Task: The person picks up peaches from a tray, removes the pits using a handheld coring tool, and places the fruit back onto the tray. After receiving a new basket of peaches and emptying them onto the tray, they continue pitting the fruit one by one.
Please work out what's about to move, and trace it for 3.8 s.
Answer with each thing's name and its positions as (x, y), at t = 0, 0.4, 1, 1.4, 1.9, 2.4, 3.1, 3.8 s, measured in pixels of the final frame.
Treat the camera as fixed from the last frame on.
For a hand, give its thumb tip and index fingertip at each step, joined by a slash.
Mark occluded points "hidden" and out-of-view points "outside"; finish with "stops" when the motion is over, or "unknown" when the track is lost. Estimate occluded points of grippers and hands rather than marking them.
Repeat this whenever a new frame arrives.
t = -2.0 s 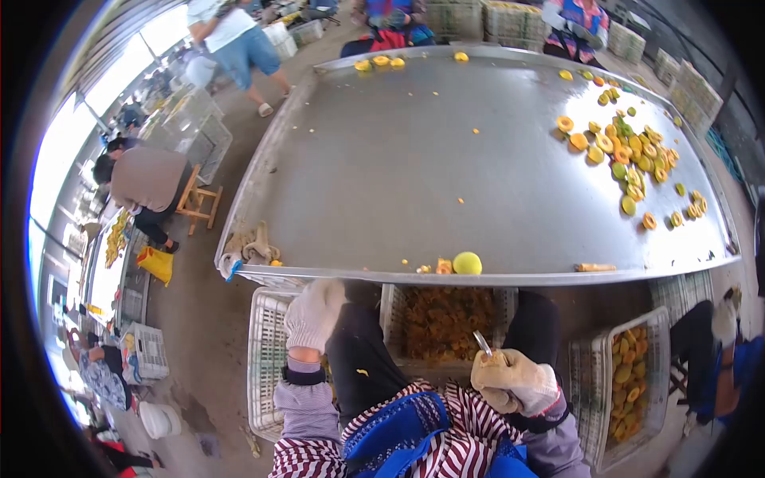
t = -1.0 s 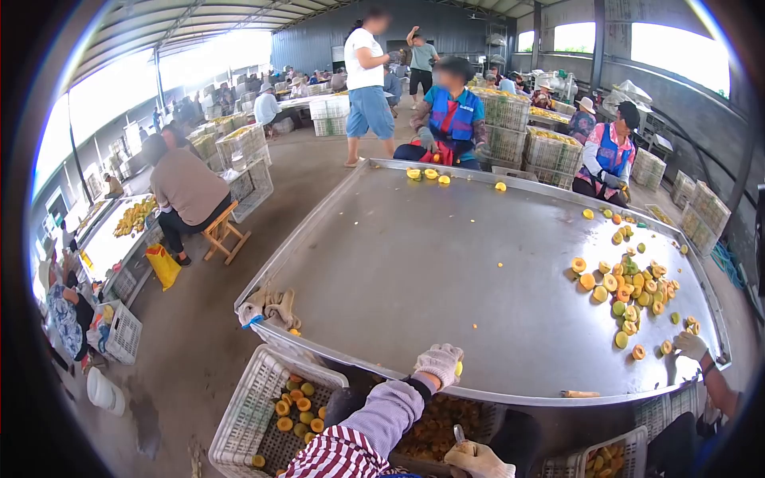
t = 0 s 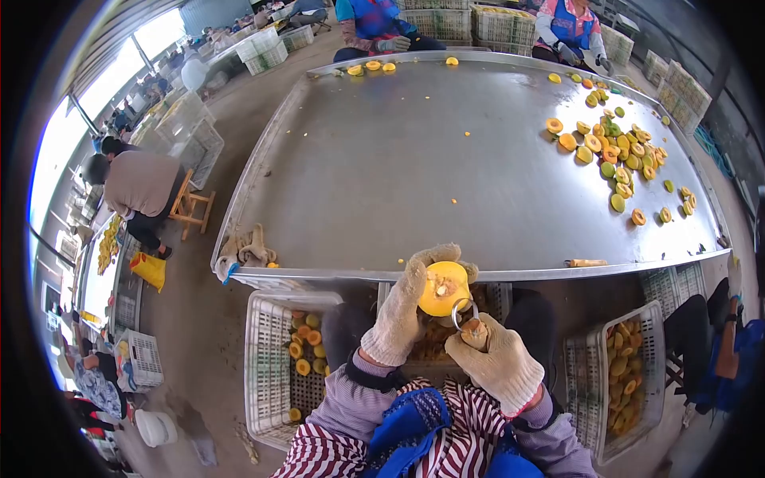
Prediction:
yellow-green peach half: (443, 288) (468, 306) (494, 312) (504, 323) (517, 338) (531, 354) (526, 328) (355, 310)
coring tool with wrapped reddish handle: (472, 329) (476, 331) (484, 346) (495, 355) (499, 361) (499, 377) (503, 351) (497, 340)
left hand: (413, 264)/(454, 253) (443, 286)/(459, 261) (480, 299)/(490, 286) (506, 309)/(506, 301) (517, 321)/(513, 309) (520, 341)/(532, 328) (516, 303)/(536, 307) (332, 289)/(338, 283)
right hand: (450, 343)/(466, 340) (456, 343)/(470, 335) (456, 357)/(456, 361) (466, 369)/(475, 385) (481, 377)/(485, 395) (497, 393)/(491, 406) (509, 368)/(499, 381) (485, 359)/(496, 368)

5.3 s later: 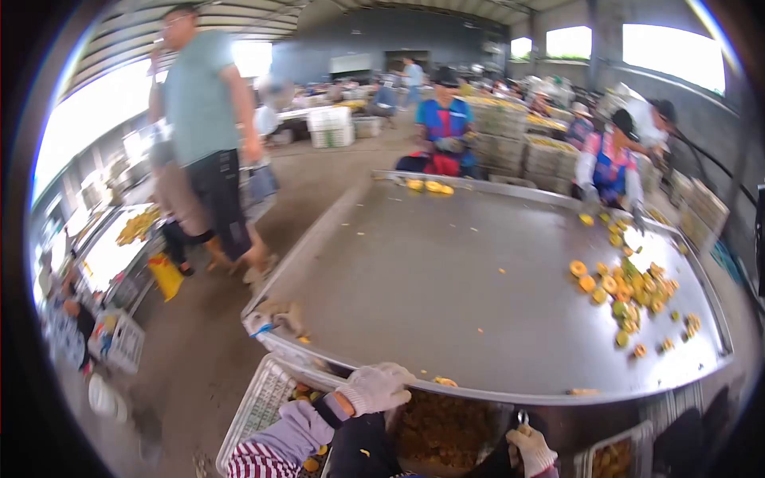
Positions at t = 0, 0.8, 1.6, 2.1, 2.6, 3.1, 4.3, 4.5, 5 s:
coring tool with wrapped reddish handle: (524, 427) (529, 421) (532, 422) (531, 421) (531, 421) (530, 422) (529, 376) stops
coring tool with light wooden handle: (582, 392) (582, 392) (582, 392) (582, 392) (582, 392) (582, 392) (582, 392) (573, 392) (581, 377)
left hand: (407, 394)/(409, 382) (436, 367)/(425, 370) unknown
right hand: (508, 431)/(510, 437) (516, 426)/(520, 436) (518, 428)/(520, 439) (517, 428)/(518, 439) (518, 427)/(519, 439) (516, 428)/(518, 439) (554, 380)/(558, 371) (575, 386)/(582, 382) (584, 375)/(587, 379)

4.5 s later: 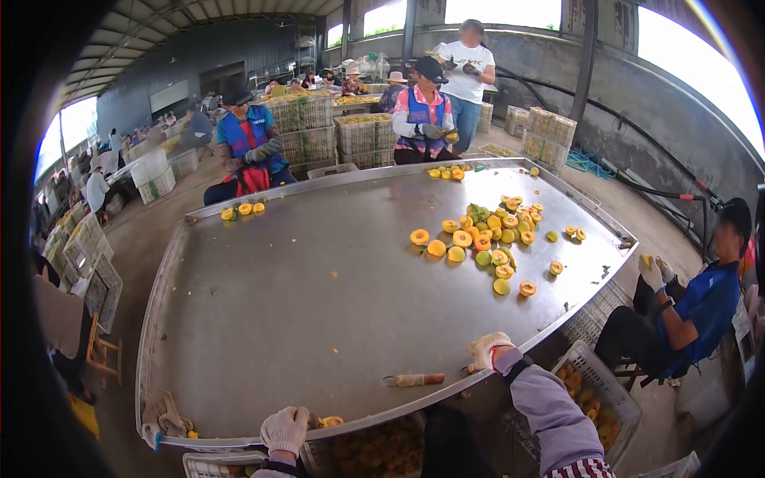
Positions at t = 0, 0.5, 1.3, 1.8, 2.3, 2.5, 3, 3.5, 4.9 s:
coring tool with light wooden handle: (472, 367) (472, 346) (397, 370) (360, 395) (352, 402) (340, 410) (334, 410) (333, 411) (342, 408)
right hand: (470, 364)/(476, 355) (474, 346)/(481, 347) (423, 352)/(404, 351) (390, 379)/(376, 378) (362, 403)/(367, 392) (357, 411)/(363, 400) stops

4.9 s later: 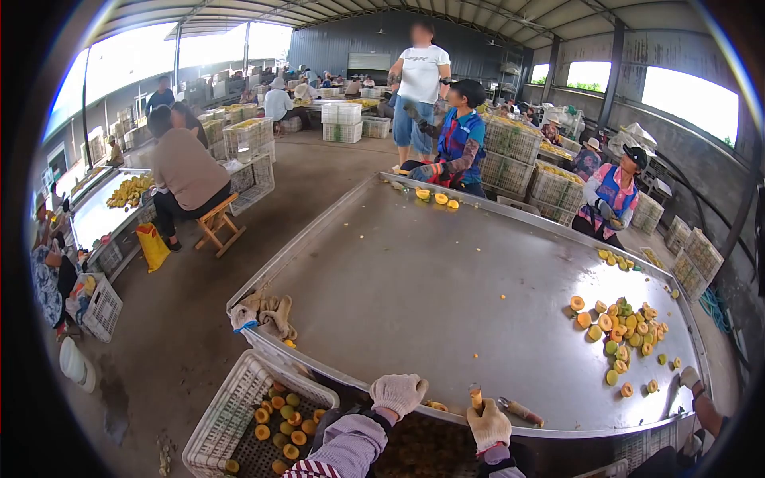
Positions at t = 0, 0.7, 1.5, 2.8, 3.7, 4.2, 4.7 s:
coring tool with light wooden handle: (477, 399) (480, 397) (493, 401) (528, 407) (536, 410) stops
left hand: (424, 382)/(415, 386) (422, 381)/(412, 387) (423, 379)/(413, 383) (429, 379)/(423, 384) outside outside outside
right hand: (473, 409)/(483, 405) (473, 408)/(483, 405) (483, 405)/(490, 403) (527, 403)/(534, 392) (432, 428)/(437, 394) (434, 428)/(437, 396) (425, 433)/(438, 399)

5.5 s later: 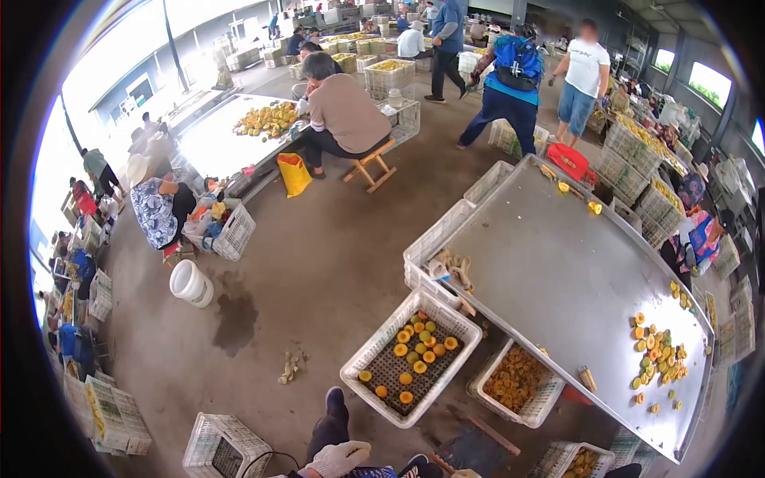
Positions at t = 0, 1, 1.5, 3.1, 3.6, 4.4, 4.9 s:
white plastic crate with green stripe: (516, 136) (516, 136) (516, 136) (507, 121) (512, 143) (550, 162) (555, 156)
left hand: (367, 452)/(368, 447) (352, 160)/(357, 163) (430, 115)/(433, 114) (479, 115)/(481, 114) (465, 121)/(467, 132) (508, 147)/(519, 145) (520, 133)/(523, 136)
right hand: (449, 477)/(449, 477) (361, 271)/(364, 280) (423, 165)/(425, 171) (487, 134)/(488, 136) (506, 151)/(510, 151) (494, 160)/(503, 175) (496, 149)/(512, 172)

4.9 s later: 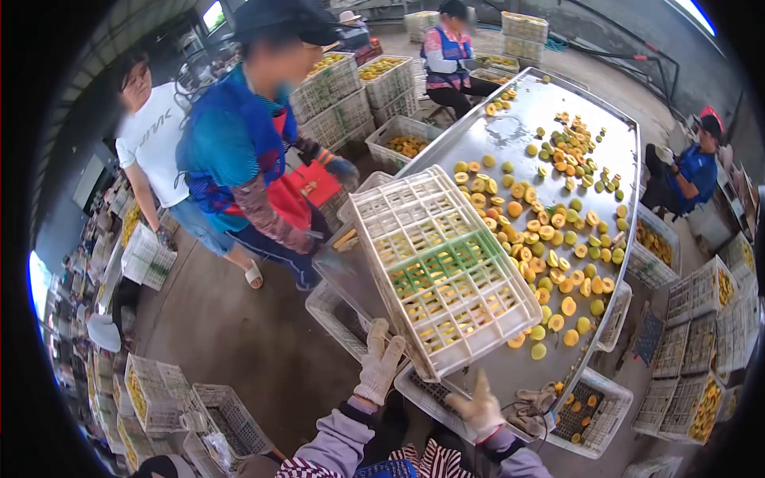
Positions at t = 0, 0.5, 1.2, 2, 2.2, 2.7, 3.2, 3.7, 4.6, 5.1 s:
white plastic crate with green stripe: (442, 270) (425, 236) (439, 208) (497, 132) (497, 132) (497, 132) (497, 132) (497, 132) (497, 132) hidden
left hand: (398, 339)/(382, 321) (435, 276)/(421, 246) (398, 316)/(376, 294) (387, 304)/(366, 287) (409, 353)/(403, 335) (354, 446)/(358, 439) outside outside outside (595, 456)/(583, 453)
right hand: (449, 398)/(484, 367) (437, 369)/(452, 358) (522, 347)/(516, 336) (548, 298)/(542, 301) (537, 337)/(532, 336) (508, 452)/(503, 453) outside outside unknown

